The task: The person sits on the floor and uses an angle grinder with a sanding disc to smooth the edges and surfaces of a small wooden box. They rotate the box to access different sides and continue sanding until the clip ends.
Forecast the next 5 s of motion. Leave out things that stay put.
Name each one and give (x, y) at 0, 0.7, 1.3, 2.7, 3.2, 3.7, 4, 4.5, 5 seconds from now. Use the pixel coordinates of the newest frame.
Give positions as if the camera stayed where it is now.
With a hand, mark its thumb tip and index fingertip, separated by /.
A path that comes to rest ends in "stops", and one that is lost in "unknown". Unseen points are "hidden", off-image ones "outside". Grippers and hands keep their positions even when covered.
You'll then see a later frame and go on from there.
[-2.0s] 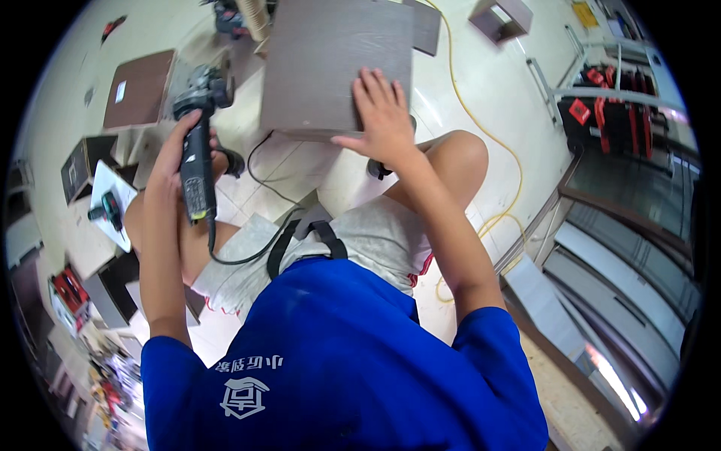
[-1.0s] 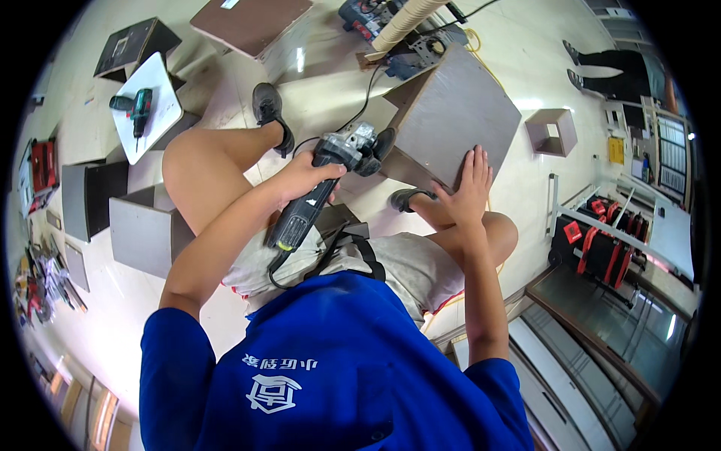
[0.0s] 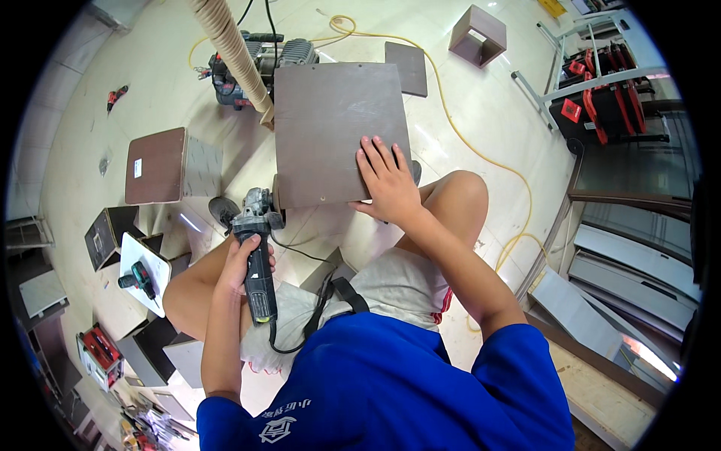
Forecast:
black angle grinder: (257, 250) (238, 181) (233, 128) (211, 203) (217, 189) (207, 193) (184, 215) (192, 226) (244, 215)
gray-brown wooden box: (340, 133) (335, 134) (332, 138) (341, 139) (341, 139) (350, 132) (350, 131) (374, 143) (392, 166)
left hand: (257, 234)/(259, 237) (239, 160)/(244, 173) (236, 105)/(241, 122) (199, 172)/(214, 181) (213, 167)/(222, 175) (205, 171)/(212, 179) (179, 194)/(187, 202) (184, 204)/(199, 215) (251, 193)/(250, 199)
right hand: (357, 203)/(361, 153) (359, 208)/(358, 156) (360, 212)/(358, 159) outside (328, 81)/(323, 64) (332, 70)/(352, 67) (372, 67)/(394, 71) (440, 109)/(461, 121) (428, 175)/(440, 151)

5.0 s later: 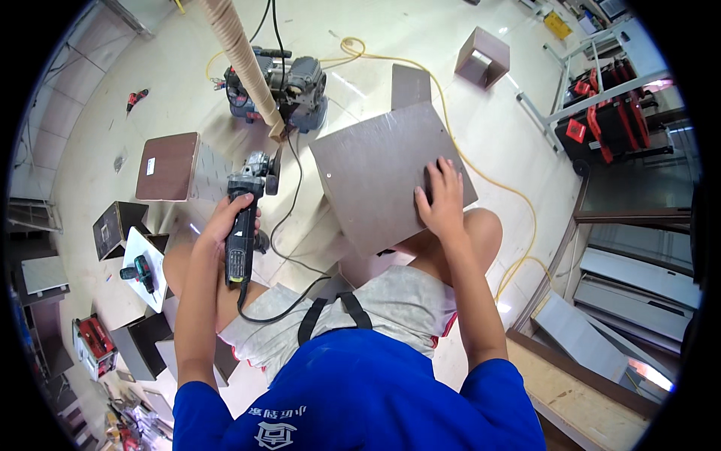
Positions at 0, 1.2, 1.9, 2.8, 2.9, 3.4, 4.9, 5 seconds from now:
black angle grinder: (243, 214) (264, 206) (256, 194) (187, 217) stops
left hand: (251, 194)/(251, 201) (272, 189)/(270, 195) (264, 173)/(267, 182) (182, 195)/(193, 205) (183, 191)/(193, 201) (182, 192)/(197, 202) (178, 194)/(192, 201) (175, 192)/(189, 200)
right hand: (423, 187)/(435, 163) (419, 190)/(430, 165) (451, 159)/(468, 158) (442, 141)/(458, 149) (442, 142)/(458, 151) (299, 206)/(292, 184) (226, 264)/(220, 250) (224, 264)/(217, 250)

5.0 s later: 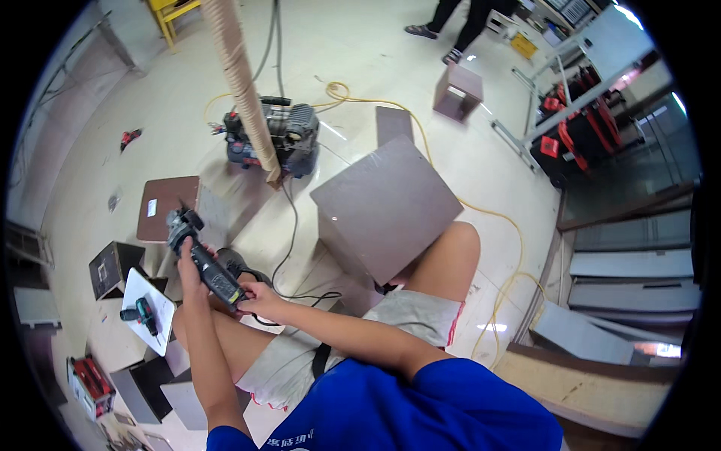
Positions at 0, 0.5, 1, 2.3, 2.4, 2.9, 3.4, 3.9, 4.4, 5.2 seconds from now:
black angle grinder: (203, 259) (198, 261) (186, 260) (179, 259) (179, 259) (171, 263) (63, 310) (70, 269) (319, 195) (331, 203)
black power cord: (284, 259) (284, 259) (284, 259) (299, 294) (299, 294) (292, 301) (346, 299) (297, 246) stops
left hand: (186, 236)/(200, 244) (185, 237)/(193, 246) (173, 242)/(184, 250) (173, 243)/(178, 248) (172, 242)/(178, 247) (151, 246)/(165, 249) (45, 288)/(49, 285) (59, 246)/(68, 245) (328, 225)/(299, 212) (275, 238)/(268, 207)
right hand: (238, 307)/(230, 293) (232, 308)/(226, 293) (289, 292)/(279, 271) (291, 299)/(283, 291) (290, 300)/(282, 292) (293, 338)/(301, 362) (351, 350)/(353, 343) (289, 351)/(261, 297) (309, 257)/(303, 226) (302, 256)/(302, 240)

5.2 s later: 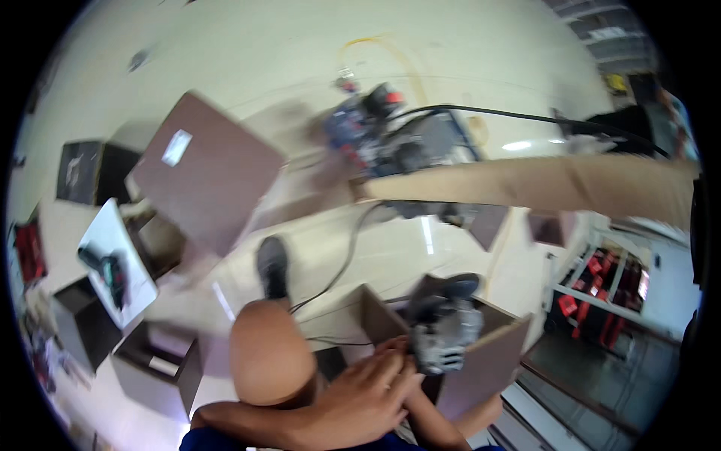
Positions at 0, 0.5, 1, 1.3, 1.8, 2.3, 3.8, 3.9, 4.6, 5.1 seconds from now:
black angle grinder: (442, 333) (389, 375) outside outside outside outside (477, 438) (478, 438) outside (483, 433)
left hand: (403, 412)/(407, 361) (345, 407)/(355, 376) (352, 357)/(346, 331) (355, 353)/(350, 328) (375, 356)/(372, 329) (373, 354)/(372, 327) (338, 222)/(339, 214) (338, 224)/(340, 218) (383, 280)/(378, 258) (279, 319)/(274, 295)
right hand: (379, 369)/(384, 346) (350, 414)/(357, 397) outside outside outside outside/(482, 450) outside/(458, 434) outside/(459, 433) outside/(490, 440) (449, 447)/(465, 434)

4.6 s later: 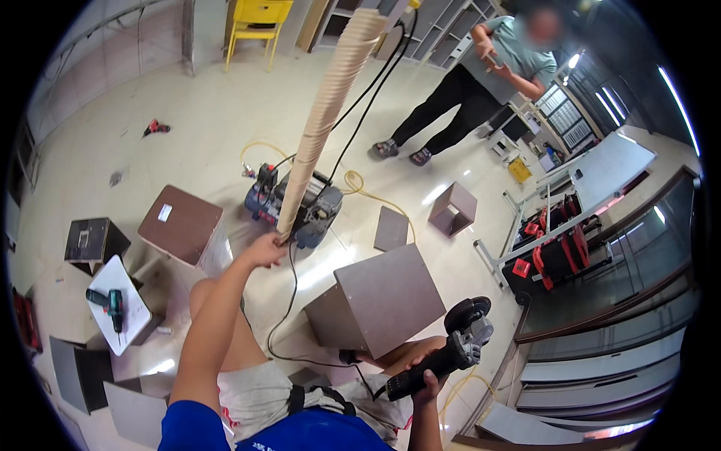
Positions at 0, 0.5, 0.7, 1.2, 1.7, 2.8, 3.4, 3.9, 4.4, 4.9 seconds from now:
black angle grinder: (446, 355) (422, 342) (418, 314) (416, 305) (434, 309) (433, 310) (435, 311) (429, 310) (433, 312) (432, 316)
black power cord: (287, 310) (287, 310) (287, 310) (287, 310) (287, 310) (287, 310) (287, 310) (287, 133) (276, 138) (286, 135)
left hand: (288, 251)/(284, 245) (227, 265)/(224, 250) (203, 301)/(190, 283) (190, 303)/(179, 288) (195, 293)/(184, 279) (181, 363)/(170, 350) (238, 281)/(226, 249) (305, 119)/(294, 108) (285, 109)/(282, 106) (299, 109)/(296, 110)
right hand: (427, 373)/(438, 350) (395, 363)/(404, 347) (394, 341)/(402, 330) (401, 329)/(401, 317) (420, 325)/(419, 311) (421, 328)/(417, 311) (421, 327)/(419, 316) (416, 331)/(414, 314) (420, 331)/(417, 315) (414, 334)/(417, 320)

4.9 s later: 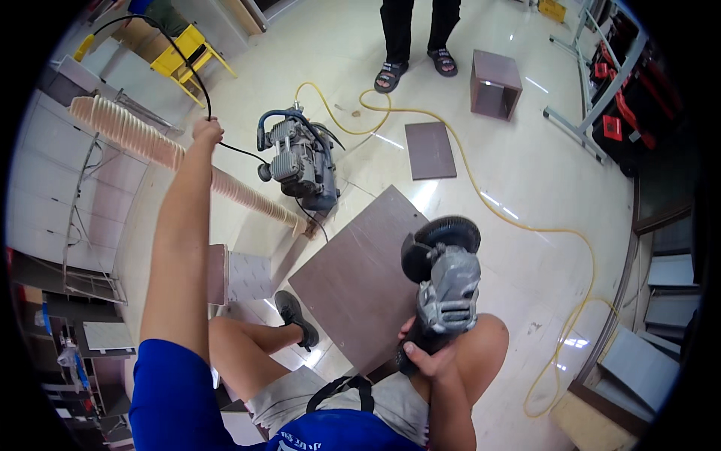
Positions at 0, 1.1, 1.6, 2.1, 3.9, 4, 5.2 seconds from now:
black angle grinder: (442, 302) (453, 296) (427, 349) (396, 372) (390, 398) (383, 398) (388, 393)
black power cord: (228, 145) (287, 204) (267, 243) (247, 223) (313, 288) stops
left hand: (212, 120)/(213, 122) (277, 181)/(279, 182) (245, 223)/(249, 224) (240, 221)/(227, 214) unknown
right hand: (403, 346)/(417, 315) (419, 338)/(431, 305) (408, 368)/(423, 337) (369, 396)/(386, 366) (356, 415)/(373, 390) (351, 417)/(367, 394) (355, 413)/(366, 390)

